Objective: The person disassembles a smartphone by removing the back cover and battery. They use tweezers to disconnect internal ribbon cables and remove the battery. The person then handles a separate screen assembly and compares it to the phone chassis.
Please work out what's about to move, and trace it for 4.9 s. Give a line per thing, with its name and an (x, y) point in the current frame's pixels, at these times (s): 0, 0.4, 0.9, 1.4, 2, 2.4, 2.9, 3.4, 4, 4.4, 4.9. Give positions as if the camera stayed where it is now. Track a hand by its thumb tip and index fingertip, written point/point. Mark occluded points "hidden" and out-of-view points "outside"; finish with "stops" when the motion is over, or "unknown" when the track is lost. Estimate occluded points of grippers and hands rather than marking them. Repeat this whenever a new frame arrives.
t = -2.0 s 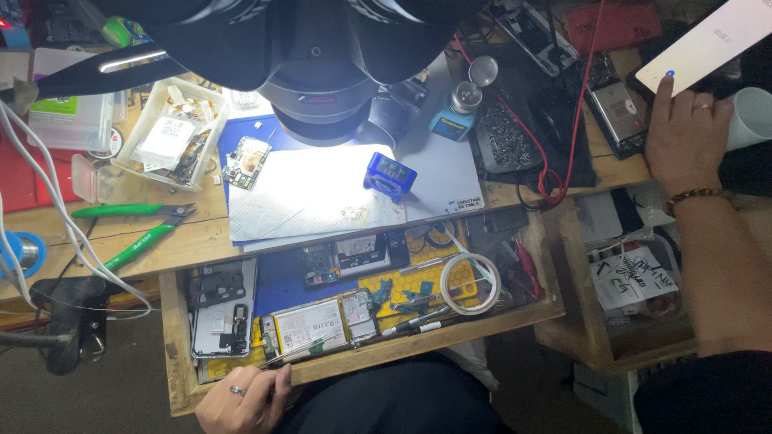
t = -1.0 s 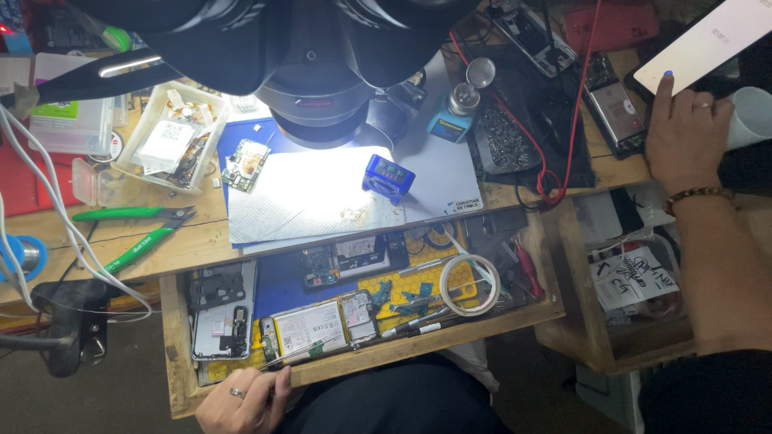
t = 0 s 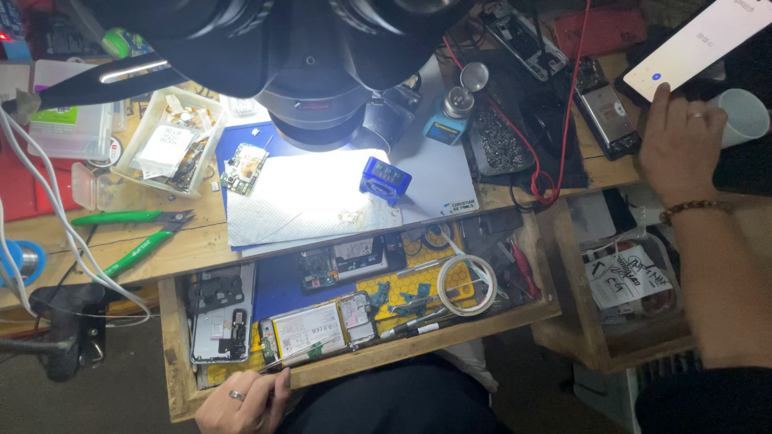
white tape roll: (467, 286) (467, 286) (467, 286) (467, 286) (467, 286) (467, 286) (480, 272) (338, 274) (315, 342) (321, 370) (332, 332)
left hand: (286, 367)/(273, 386) (282, 354)/(270, 362) (252, 324)/(251, 314) (312, 310)/(304, 298) (331, 301)/(323, 300) (327, 301)/(321, 300) (314, 295)/(312, 289) (319, 317)/(300, 275) (302, 374)/(305, 348) (313, 380)/(320, 349) (336, 346)/(322, 333)
right hand: (661, 126)/(674, 98) (583, 239)/(592, 227) (356, 306)/(350, 290) (346, 301)/(342, 286) (346, 297)/(344, 290) (399, 294)/(401, 284) (463, 300)/(470, 291) (364, 300)/(356, 287) (461, 267)/(456, 258) (482, 263)/(480, 256) (348, 334)/(336, 315)

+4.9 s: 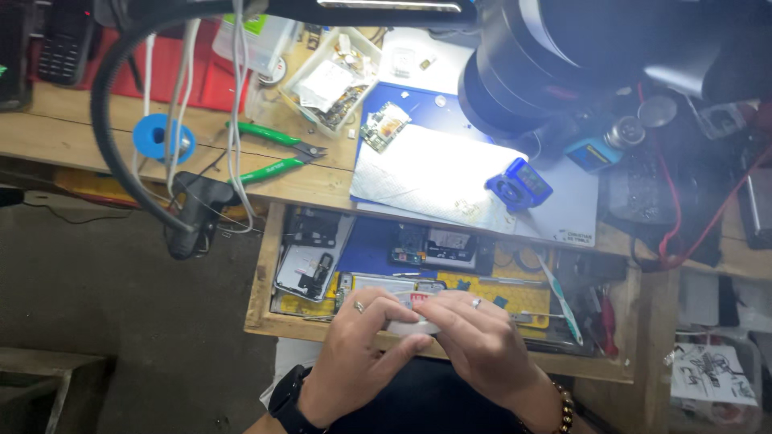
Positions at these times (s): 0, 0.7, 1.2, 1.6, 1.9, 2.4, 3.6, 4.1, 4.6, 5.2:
white tape roll: (413, 318) (407, 331) (393, 276) (328, 240) (275, 258) (306, 280) (423, 300) (532, 287) stops
phone chassis with battery: (388, 289) (388, 289) (388, 289) (388, 289) (388, 289) (388, 289) (388, 289) (388, 289) (388, 289) (407, 291)
wooden drawer with blue and yellow mats: (444, 287) (444, 287) (437, 291) (453, 319) (452, 323) (453, 313) (444, 283) stops
left hand: (421, 335)/(411, 317) (406, 340)/(405, 334) (356, 293)/(367, 263) (280, 260)/(286, 245) (220, 274)/(223, 280) (259, 287)/(274, 266) (411, 322)/(410, 307) (381, 272)/(382, 264) (405, 276)/(403, 263) (402, 289)/(397, 278)
right hand: (428, 326)/(423, 304) (426, 352)/(439, 317) (488, 372)/(501, 353) (494, 407)/(502, 383) (499, 414)/(503, 390) (495, 403)/(500, 383) (440, 320)/(440, 301) (511, 308)/(521, 286) (445, 284)/(448, 270) (435, 273)/(439, 269)

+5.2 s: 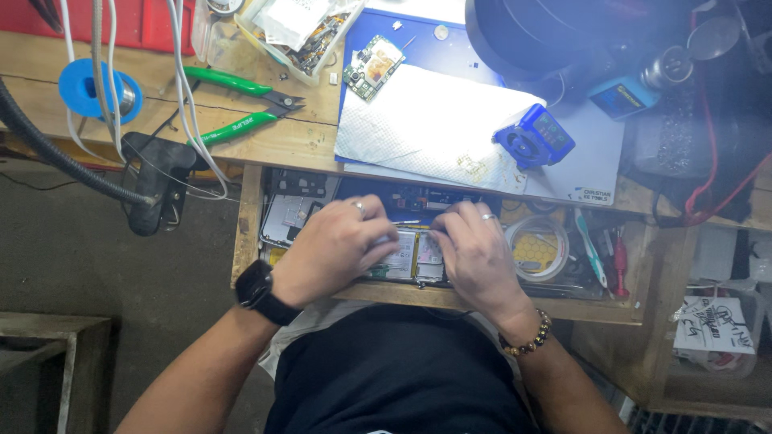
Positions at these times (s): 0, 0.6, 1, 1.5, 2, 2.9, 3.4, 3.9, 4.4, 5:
phone chassis with battery: (402, 254) (408, 245) (421, 208) (360, 243) (332, 266) (345, 273) (371, 299) (374, 294) (384, 301) (381, 306)
metal tweezers: (376, 265) (352, 283) (361, 262) (298, 264) stops
small thin flex cable strip: (408, 222) hidden hidden hidden (400, 229) (410, 253) (391, 273) (398, 265) stops
left hand: (395, 252)/(390, 240) (356, 290)/(351, 283) (370, 277)/(357, 268) (358, 239)/(362, 210) (326, 272)/(325, 239) (355, 273)/(342, 221) (396, 291)/(389, 266) (386, 277)/(386, 274) (382, 278)/(379, 279) (381, 280)/(383, 282)
right hand: (432, 234)/(437, 230) (466, 225)/(458, 219) (501, 196)/(498, 187) (409, 206)/(404, 187) (417, 237)/(415, 225) (429, 250)/(433, 248) (422, 285)/(407, 262) (412, 275)/(418, 253) (422, 266)/(419, 239) (415, 268)/(413, 258)

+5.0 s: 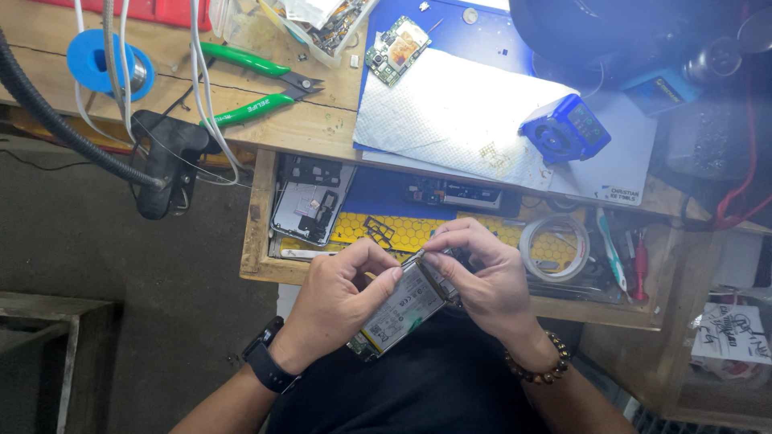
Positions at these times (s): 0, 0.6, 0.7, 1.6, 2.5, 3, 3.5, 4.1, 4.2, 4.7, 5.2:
left hand: (395, 272)/(396, 274) (398, 276)/(403, 259) (401, 271)/(406, 262) (413, 255)/(408, 262) (419, 267)/(416, 263) (421, 263)/(417, 268) (420, 263)/(416, 267) (416, 262)/(415, 267) (417, 262)/(416, 266) (417, 260)/(414, 264) (414, 252)/(412, 261)
right hand: (430, 261)/(428, 251) (430, 262)/(428, 254) (430, 264)/(428, 254) (437, 254)/(431, 238) (435, 257)/(427, 244) (435, 265)/(424, 251) (434, 266)/(422, 252) (433, 262)/(426, 249) (432, 260)/(427, 247) (434, 260)/(426, 246) (432, 253)/(423, 234)

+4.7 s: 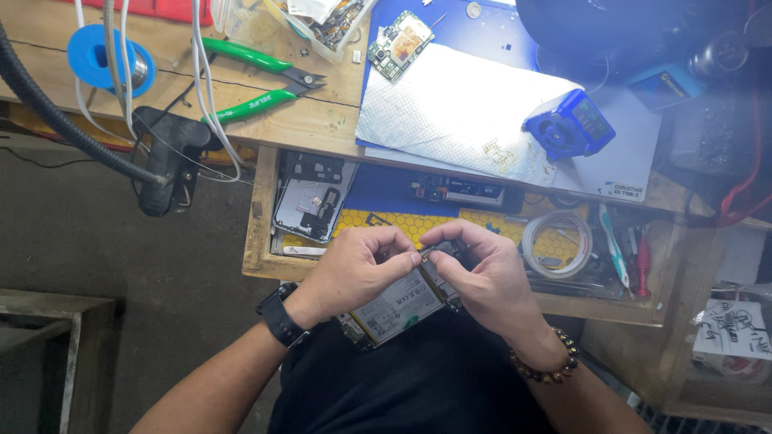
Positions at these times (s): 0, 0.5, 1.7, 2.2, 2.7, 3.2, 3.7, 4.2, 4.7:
phone chassis with battery: (397, 295) (398, 297) (396, 294) (402, 283) (429, 176) (423, 181) stops
blue cube-shaped device: (568, 124) (568, 124) (568, 124) (568, 124) (588, 130) (634, 143) stops
small thin flex cable strip: (423, 253) (420, 246) (417, 240) (420, 226) hidden hidden hidden hidden hidden
left hand: (417, 257)/(413, 261) (413, 249)/(411, 258) (411, 246)/(410, 255) (412, 233)/(411, 243) (432, 120)/(428, 131) (433, 122)/(426, 134) (441, 124)/(431, 136) (442, 122)/(432, 136) (437, 119)/(435, 135)
right hand: (434, 257)/(425, 243) (431, 250)/(422, 231) (423, 244)/(419, 228) (429, 233)/(427, 208) (577, 142)/(623, 100) (617, 169)/(692, 149) (461, 152)/(463, 126) (457, 162)/(453, 127) (455, 157)/(456, 122)

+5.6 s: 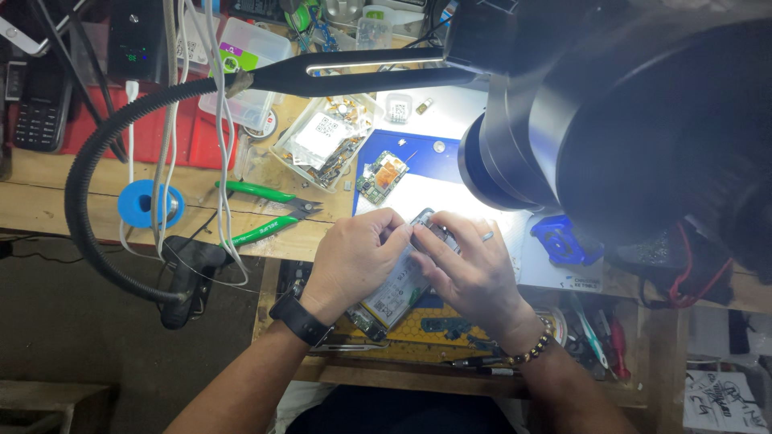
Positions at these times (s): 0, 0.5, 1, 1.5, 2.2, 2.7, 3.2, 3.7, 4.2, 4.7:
phone chassis with battery: (398, 280) (398, 280) (397, 280) (398, 283) (398, 283) (398, 282) (393, 301) (381, 332) (370, 338) (353, 335)
left hand: (408, 227)/(402, 236) (406, 226)/(400, 234) (405, 225)/(399, 234) (407, 232)/(402, 239) (406, 234)/(402, 239) (402, 235)/(406, 231) (397, 250)/(398, 254) (377, 278)/(383, 282) (363, 289)/(368, 292) (340, 286)/(348, 288)
right hand: (415, 260)/(419, 229) (416, 265)/(415, 228) (415, 265)/(415, 228) (413, 261)/(414, 228) (409, 271)/(413, 232) (408, 273)/(410, 231) (403, 288)/(406, 249) (389, 320)/(390, 271) (410, 253)/(411, 229) (367, 190)/(398, 143)

